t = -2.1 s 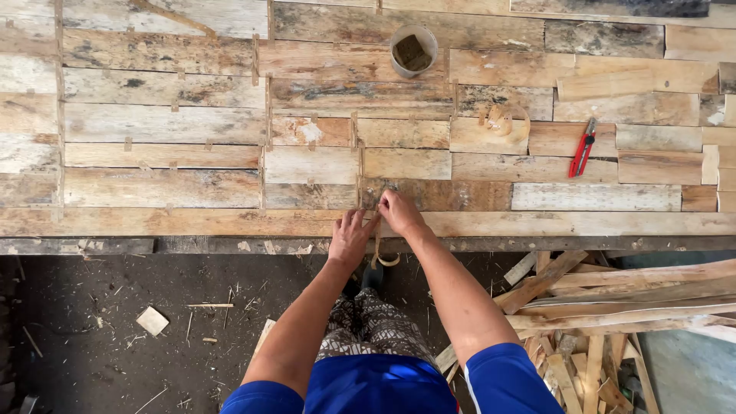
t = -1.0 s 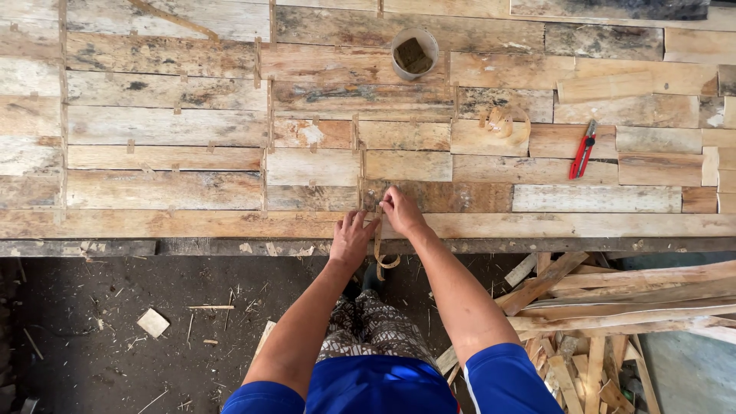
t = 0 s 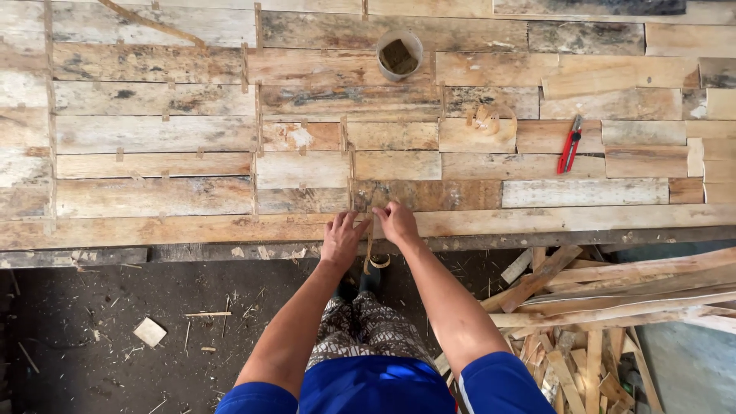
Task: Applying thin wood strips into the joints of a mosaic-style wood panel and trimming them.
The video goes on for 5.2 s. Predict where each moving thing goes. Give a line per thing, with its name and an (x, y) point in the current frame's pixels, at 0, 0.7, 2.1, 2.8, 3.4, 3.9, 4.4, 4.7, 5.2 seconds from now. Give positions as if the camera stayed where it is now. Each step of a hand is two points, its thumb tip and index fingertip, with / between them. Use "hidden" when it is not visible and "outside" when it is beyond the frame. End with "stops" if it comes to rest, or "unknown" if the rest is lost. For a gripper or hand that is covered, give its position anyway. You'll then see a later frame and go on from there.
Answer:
right hand: (372, 209)/(387, 216) (368, 210)/(389, 219) (369, 221)/(387, 218) (367, 232)/(386, 216) (368, 235)/(384, 215) (370, 234)/(384, 214) (380, 210)/(384, 216) (366, 225)/(386, 217) (365, 220)/(387, 219)

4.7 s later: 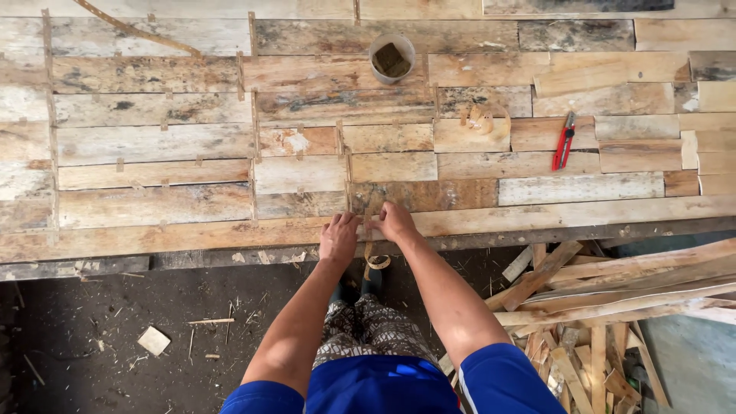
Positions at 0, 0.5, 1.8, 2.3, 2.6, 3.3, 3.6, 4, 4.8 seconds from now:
thin tan tape strip: (369, 250) (368, 251) (370, 251) (369, 251) (371, 252) (372, 257) (376, 260) (399, 278) (376, 264)
left hand: (357, 238)/(360, 220) (356, 240)/(358, 222) (359, 238)/(361, 221) (359, 238)/(361, 221) (359, 240)/(362, 223) (373, 263)/(366, 269) (381, 265)/(374, 270) (398, 270)/(393, 271) (354, 242)/(350, 242)
right hand: (365, 228)/(384, 219) (364, 222)/(385, 221) (363, 209)/(391, 219) (366, 229)/(386, 221) (368, 242)/(384, 221) stops

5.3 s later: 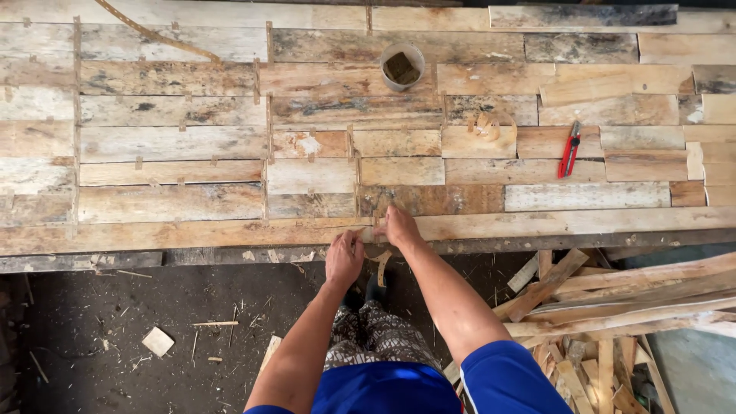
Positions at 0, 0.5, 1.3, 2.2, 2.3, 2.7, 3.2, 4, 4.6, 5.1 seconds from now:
thin tan tape strip: (381, 260) (378, 259) (375, 266) (367, 239) (371, 237) (400, 216) (446, 208) (464, 206) (468, 202) (507, 201)
left hand: (360, 239)/(357, 238) (358, 237)/(353, 238) (356, 240)/(352, 241) (362, 241)/(360, 244) (367, 241)/(365, 243) (402, 226)/(398, 223) (444, 209)/(439, 208) (463, 207)/(458, 202) (468, 198)/(464, 195) (501, 196)/(500, 193)
right hand: (389, 209)/(387, 219) (369, 224)/(390, 223) (370, 216)/(394, 228) (391, 241)/(392, 238) (397, 241)/(399, 238) (434, 228)/(432, 227) (491, 195)/(493, 190) (530, 181)/(548, 168) (518, 189)/(535, 173) (539, 172)/(556, 163)

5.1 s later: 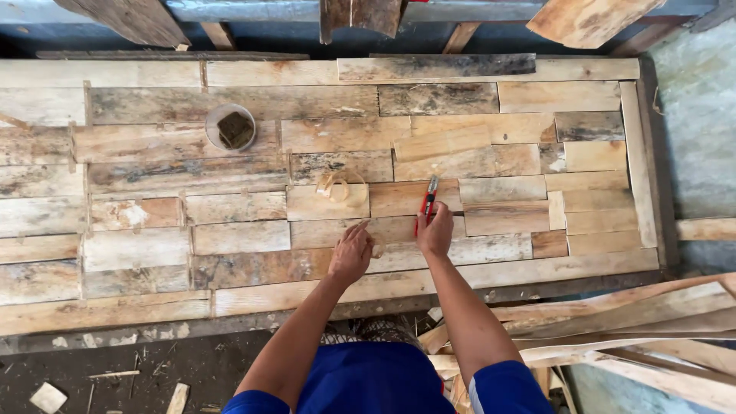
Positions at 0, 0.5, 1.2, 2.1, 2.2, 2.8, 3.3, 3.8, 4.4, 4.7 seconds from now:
red utility knife: (428, 204) (427, 204) (426, 215) (423, 216) (421, 217) (420, 218) (425, 214) (430, 212) (419, 203) (427, 219)
thin tan tape strip: (376, 250) hidden hidden hidden hidden hidden hidden hidden (348, 231) (318, 230)
curled tangle of tan tape: (337, 185) (337, 185) (337, 185) (337, 185) (337, 185) (337, 185) (337, 185) (337, 185) (337, 185) (321, 184)
left hand: (370, 244)/(369, 241) (385, 245)/(383, 237) (385, 244)/(383, 238) (384, 246)/(381, 237) (383, 246)/(381, 238) (385, 244)/(382, 238) (384, 244)/(382, 235) (378, 234)/(378, 234) (347, 232)/(346, 234) (315, 231)/(314, 235)
right hand: (419, 212)/(435, 202) (420, 211)/(434, 200) (424, 225)/(426, 210) (421, 226)/(424, 211) (421, 227)/(423, 211) (419, 227)/(422, 212) (425, 223)/(430, 210) (433, 220)/(437, 211) (403, 205)/(408, 198) (323, 205)/(320, 198)

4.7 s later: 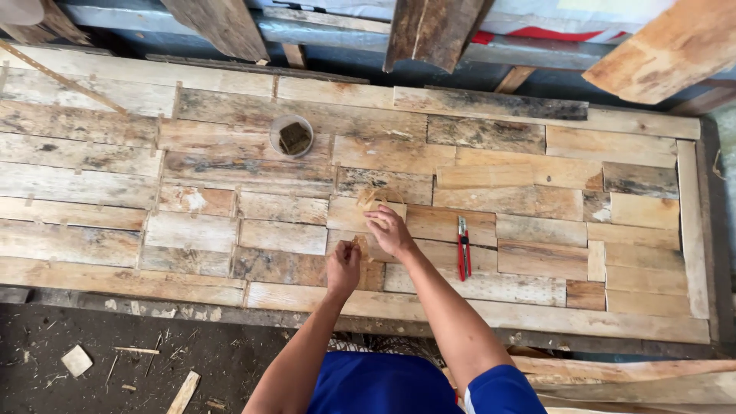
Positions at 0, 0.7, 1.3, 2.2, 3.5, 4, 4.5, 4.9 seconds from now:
thin tan tape strip: (360, 245) (382, 239) (397, 238) (338, 224) (296, 136) (290, 150) (289, 165) (284, 161)
curled tangle of tan tape: (370, 201) (438, 201) (494, 201) stops
left hand: (356, 245)/(355, 249) (375, 240)/(376, 239) (389, 236)/(390, 235) (335, 236)/(338, 232) (292, 137)/(293, 152) (274, 157)/(281, 165) (274, 187)/(281, 194) (272, 189)/(279, 196)
right hand: (368, 221)/(366, 214) (458, 211)/(473, 193) (406, 223)/(404, 217) (340, 212)/(344, 212) (295, 137)/(318, 128) (299, 138)/(317, 139) (299, 134)/(314, 139) (294, 126)/(313, 114)

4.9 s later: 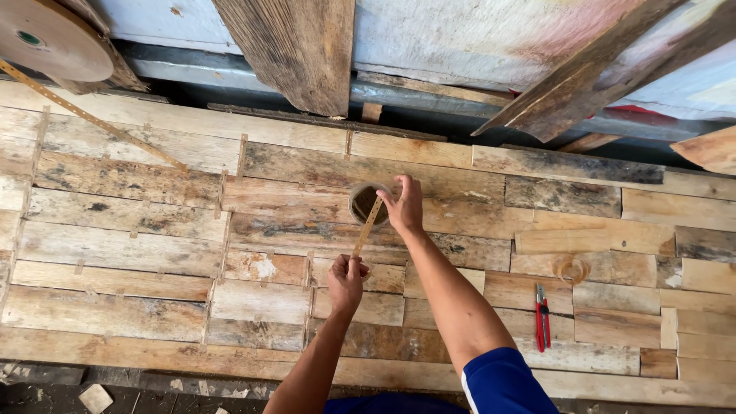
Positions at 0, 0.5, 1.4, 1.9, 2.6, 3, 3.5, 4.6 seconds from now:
thin tan tape strip: (367, 227) (392, 255) (421, 294) (416, 296) stops
left hand: (354, 255)/(361, 262) (375, 283)/(380, 281) (417, 330)/(415, 331) (410, 325)/(409, 329) (411, 323)/(410, 326) (411, 323)/(409, 325) (407, 317)/(401, 321) (403, 292)/(406, 267)
right hand: (378, 190)/(398, 178) (417, 227)/(419, 230) (424, 260)/(430, 260) (418, 257)/(424, 257) (416, 258)/(422, 258) (415, 258)/(423, 258) (415, 258)/(424, 252) (428, 300)/(425, 291)

